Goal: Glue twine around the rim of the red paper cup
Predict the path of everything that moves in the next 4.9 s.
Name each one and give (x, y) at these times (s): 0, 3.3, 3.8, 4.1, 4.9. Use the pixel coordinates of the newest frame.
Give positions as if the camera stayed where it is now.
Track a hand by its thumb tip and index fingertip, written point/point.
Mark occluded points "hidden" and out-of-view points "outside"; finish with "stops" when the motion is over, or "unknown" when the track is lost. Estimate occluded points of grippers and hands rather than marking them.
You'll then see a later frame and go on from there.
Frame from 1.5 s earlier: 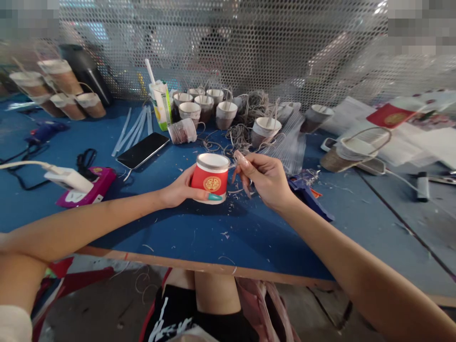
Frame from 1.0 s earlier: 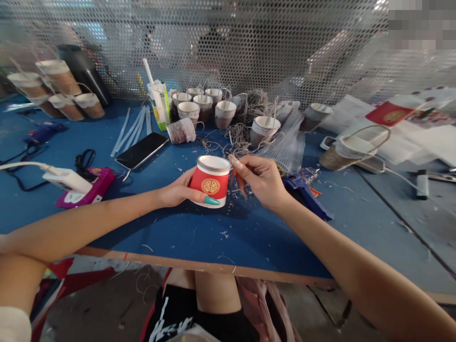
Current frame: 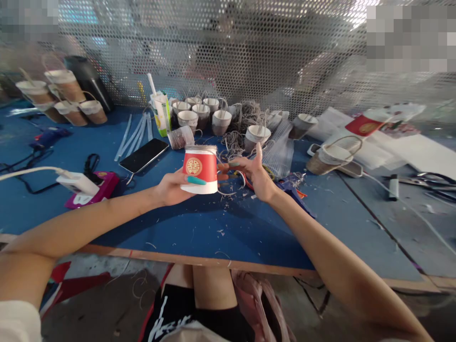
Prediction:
blue hot glue gun: (293, 192) (298, 136) (270, 174) stops
left hand: (194, 179)/(217, 162) (208, 183)/(208, 164) (210, 187)/(206, 166) stops
right hand: (259, 152)/(226, 171) (268, 145)/(275, 155) (240, 179)/(254, 195) (237, 181)/(253, 198) (239, 184)/(253, 197)

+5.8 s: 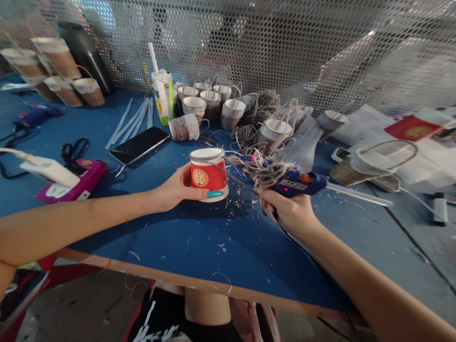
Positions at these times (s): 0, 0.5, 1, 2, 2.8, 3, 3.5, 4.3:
red paper cup: (209, 175) (205, 169) (194, 158) (208, 174) (209, 176) (209, 176) (210, 179) (211, 186)
blue hot glue gun: (289, 181) (311, 164) (322, 192) (323, 205) stops
strand of twine: (231, 168) (232, 157) (226, 160) (235, 163) (236, 164) (237, 164) (238, 166) (241, 168)
left hand: (211, 196)/(214, 167) (210, 188)/(209, 161) (205, 170)/(202, 154) (217, 192)/(211, 164) (216, 192)/(211, 165) (213, 194)/(210, 166) (210, 198)/(212, 168) (206, 205)/(218, 174)
right hand: (253, 188)/(272, 211) (275, 163)/(285, 174) (304, 190)/(327, 190) (251, 165)/(240, 188) (262, 156)/(247, 178) (258, 157)/(244, 180) (258, 157)/(246, 180) (252, 162)/(242, 184)

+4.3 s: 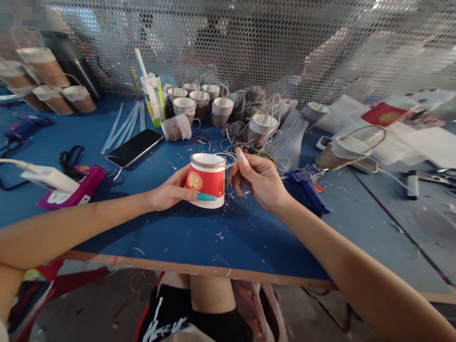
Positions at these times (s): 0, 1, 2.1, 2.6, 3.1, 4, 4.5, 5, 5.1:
red paper cup: (206, 181) (204, 182) (199, 175) (192, 156) (195, 161) (201, 168) stops
blue hot glue gun: (305, 188) (305, 188) (305, 188) (306, 182) (300, 179) (279, 172) (273, 174) stops
strand of twine: (231, 161) (227, 159) (224, 156) (221, 162) (222, 160) (223, 165) stops
left hand: (202, 197)/(212, 169) (198, 192)/(216, 173) (203, 189)/(210, 165) (203, 172)/(194, 145) (202, 170)/(206, 156) (207, 176)/(210, 164) stops
right hand: (239, 155)/(233, 176) (239, 159)/(241, 181) (235, 158)/(234, 161) (285, 197)/(305, 188) unknown

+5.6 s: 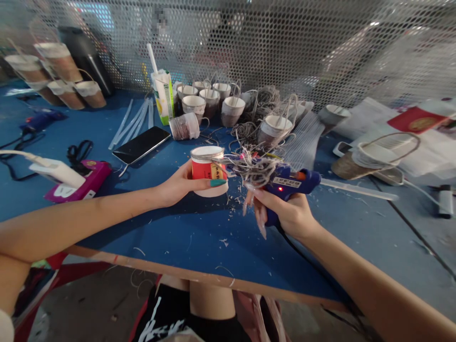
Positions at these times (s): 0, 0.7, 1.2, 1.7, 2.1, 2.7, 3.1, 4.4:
left hand: (216, 182)/(217, 168) (215, 182)/(218, 167) (215, 183)/(219, 167) (214, 183)/(217, 167) (213, 183)/(217, 166) (209, 191)/(218, 170) (210, 195)/(220, 171) (205, 196)/(219, 174)

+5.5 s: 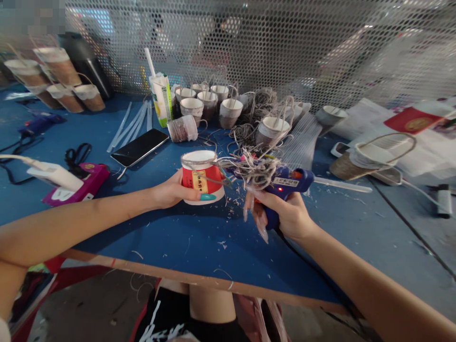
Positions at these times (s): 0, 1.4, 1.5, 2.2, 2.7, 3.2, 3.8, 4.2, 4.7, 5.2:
red paper cup: (202, 177) (201, 177) (201, 177) (205, 177) (207, 178) (204, 175) (200, 164) (199, 165) (204, 170) (205, 174)
blue hot glue gun: (281, 181) (282, 180) (282, 180) (281, 184) (278, 186) (284, 182) (313, 179) (318, 203) stops
left hand: (204, 198)/(217, 177) (200, 197)/(215, 179) (201, 197)/(214, 179) (210, 196)/(219, 176) (215, 196)/(220, 177) (208, 192)/(215, 174) (213, 187)/(203, 157) (214, 189)/(203, 159) (214, 193)/(206, 162) (209, 198)/(211, 166)
right hand: (247, 187)/(249, 208) (249, 187)/(253, 209) (249, 187)/(254, 209) (244, 190)/(259, 219) (241, 191)/(259, 222) (244, 189)/(261, 215) (294, 181)/(325, 178) (213, 182)/(227, 160) (218, 187)/(232, 192) (239, 160)/(243, 182)

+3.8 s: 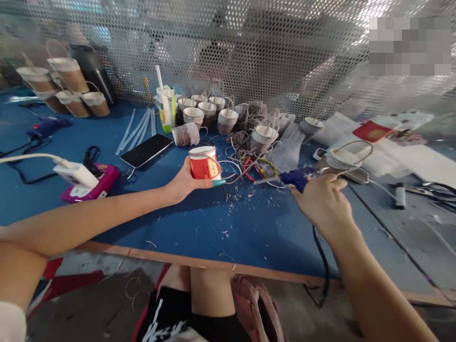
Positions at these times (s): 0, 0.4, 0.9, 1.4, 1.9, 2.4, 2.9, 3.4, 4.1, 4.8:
red paper cup: (204, 165) (204, 166) (208, 170) (209, 174) (211, 176) (212, 178) (215, 184) (213, 180) (214, 184) (217, 186)
blue hot glue gun: (298, 178) (299, 190) stops
strand of twine: (228, 171) (228, 166) (228, 174) (232, 166) (234, 170) (234, 169) (236, 171) stops
left hand: (217, 184)/(207, 160) (218, 186)/(207, 161) (218, 189)/(209, 164) (214, 193)/(214, 167) (213, 195)/(215, 171) (213, 197)/(219, 175) (214, 203)/(223, 184) (214, 200)/(222, 179) (210, 204)/(225, 187) (209, 208)/(227, 184)
right hand: (283, 180)/(308, 178) (218, 179)/(228, 162) (222, 183)/(233, 188) (239, 161)/(242, 181) (246, 159)/(243, 176) (239, 163)/(238, 180) (244, 161)/(242, 180) (252, 158)/(247, 178) (240, 164)/(237, 182) (244, 166)/(238, 184)

